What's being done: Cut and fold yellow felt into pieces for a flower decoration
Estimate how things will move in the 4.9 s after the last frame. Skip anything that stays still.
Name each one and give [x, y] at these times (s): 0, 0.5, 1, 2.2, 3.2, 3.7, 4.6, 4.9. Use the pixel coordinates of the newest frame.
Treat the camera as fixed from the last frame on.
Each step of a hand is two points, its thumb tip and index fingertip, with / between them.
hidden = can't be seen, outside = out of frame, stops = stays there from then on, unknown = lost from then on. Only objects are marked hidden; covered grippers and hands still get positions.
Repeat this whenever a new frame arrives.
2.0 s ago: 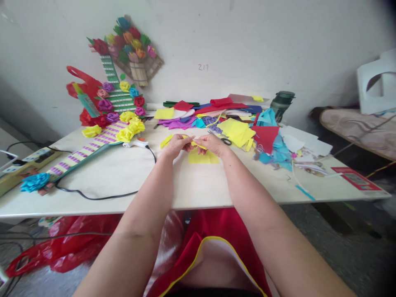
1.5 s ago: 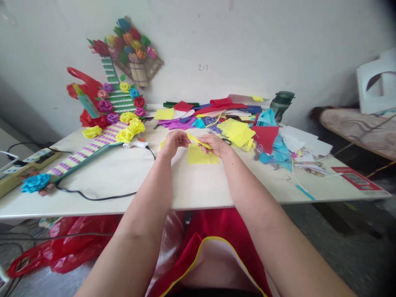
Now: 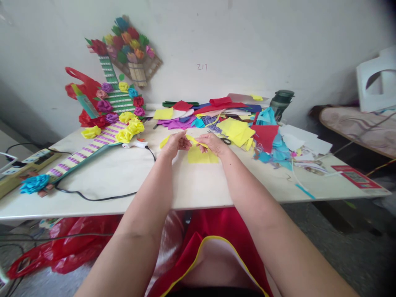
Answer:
rolled yellow felt petal: [194, 141] [192, 139] [192, 141] [190, 141] [187, 139] [186, 138] [186, 130] [185, 129]
thin pale stick: hidden hidden hidden [195, 146] hidden hidden [188, 141] [187, 140]
left hand: [185, 130]/[187, 139] [188, 134]/[185, 139] [193, 136]/[188, 143] [196, 135]/[188, 142] [181, 127]/[179, 138] [177, 122]/[176, 136] [190, 129]/[187, 137] [188, 128]/[187, 135]

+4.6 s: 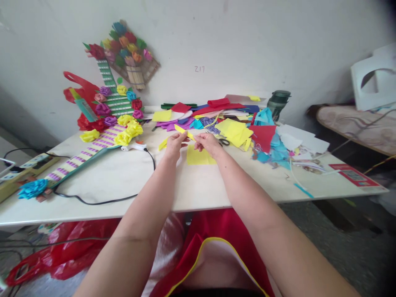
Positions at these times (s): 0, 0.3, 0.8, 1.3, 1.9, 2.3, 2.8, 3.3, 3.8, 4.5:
rolled yellow felt petal: [184, 132] [184, 131] [192, 138] [193, 140] [197, 138] [196, 135] [182, 133] [182, 137] [177, 141] [164, 144]
yellow felt square: [201, 156] [201, 156] [201, 156] [201, 156] [201, 156] [201, 156] [201, 156] [201, 156] [192, 152] [196, 134]
thin pale stick: [186, 143] [186, 142] hidden hidden [205, 130] [208, 131] [212, 135] [206, 151] hidden hidden
left hand: [188, 131]/[186, 138] [187, 130]/[186, 137] [194, 138]/[192, 141] [197, 140]/[192, 145] [196, 141]/[190, 144] [190, 138]/[185, 142] [179, 137]/[179, 141] [180, 141]/[180, 143] [170, 134]/[173, 136] [190, 129]/[189, 133]
right hand: [192, 137]/[195, 142] [191, 139]/[193, 143] [194, 131]/[196, 138] [196, 133]/[201, 138] [202, 131]/[208, 136] [206, 128]/[208, 134] [219, 127]/[218, 131] [205, 139]/[204, 141] [199, 148]/[200, 146] [207, 134]/[210, 132]

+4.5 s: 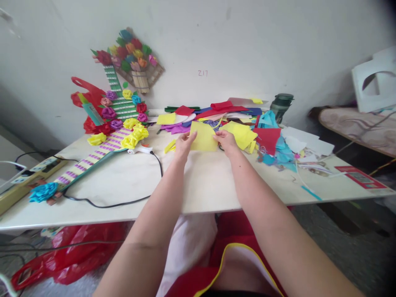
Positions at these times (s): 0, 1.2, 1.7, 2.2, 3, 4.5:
yellow felt square: [204, 137] [202, 151] [201, 156] stops
left hand: [196, 132]/[194, 136] [194, 140]/[192, 145] [198, 148]/[191, 150] [197, 147]/[193, 149] [195, 147]/[195, 147] [193, 145]/[194, 145]
right hand: [212, 136]/[214, 135] [204, 143]/[208, 143] [205, 138]/[204, 145] [202, 149]/[205, 148] [204, 148]/[204, 145] [204, 143]/[202, 145]

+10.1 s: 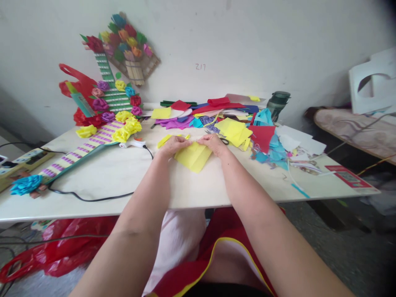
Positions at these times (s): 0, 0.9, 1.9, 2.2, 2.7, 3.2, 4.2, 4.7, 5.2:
left hand: [193, 144]/[186, 147] [188, 136]/[185, 142] [187, 138]/[185, 141] [186, 137]/[185, 141] [186, 138]/[185, 140] [188, 139]/[184, 143] [195, 141]/[189, 144] [195, 140]/[187, 145] [190, 138]/[184, 142]
right hand: [196, 141]/[197, 143] [193, 142]/[197, 141] [197, 139]/[194, 135] [198, 141]/[194, 137] [199, 142]/[193, 140] [198, 138]/[194, 142] [194, 139]/[199, 143] [194, 141]/[198, 144] [194, 139]/[201, 144]

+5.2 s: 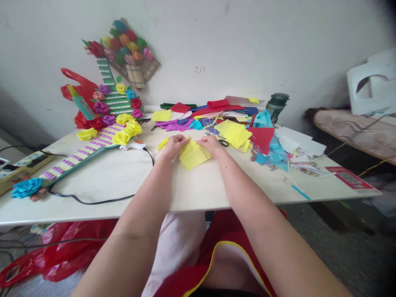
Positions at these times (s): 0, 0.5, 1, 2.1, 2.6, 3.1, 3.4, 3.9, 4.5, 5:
yellow felt square: [194, 154] [194, 152] [195, 153] [197, 146] [197, 146] [197, 145] [196, 146] [194, 147] [191, 151] [198, 145]
left hand: [190, 140]/[184, 144] [190, 139]/[183, 144] [191, 140]/[185, 144] [190, 139]/[186, 137] [192, 140]/[191, 134] [190, 139]/[190, 134] [188, 139]/[190, 137] [188, 144]/[189, 143] [194, 147]/[191, 146] [191, 143]/[190, 138]
right hand: [194, 141]/[201, 146] [196, 139]/[202, 143] [196, 138]/[200, 142] [199, 139]/[201, 137] [198, 139]/[199, 138] [198, 138]/[199, 132] [196, 140]/[201, 128] [193, 145]/[193, 144] [192, 152]/[192, 150] [205, 132]/[207, 133]

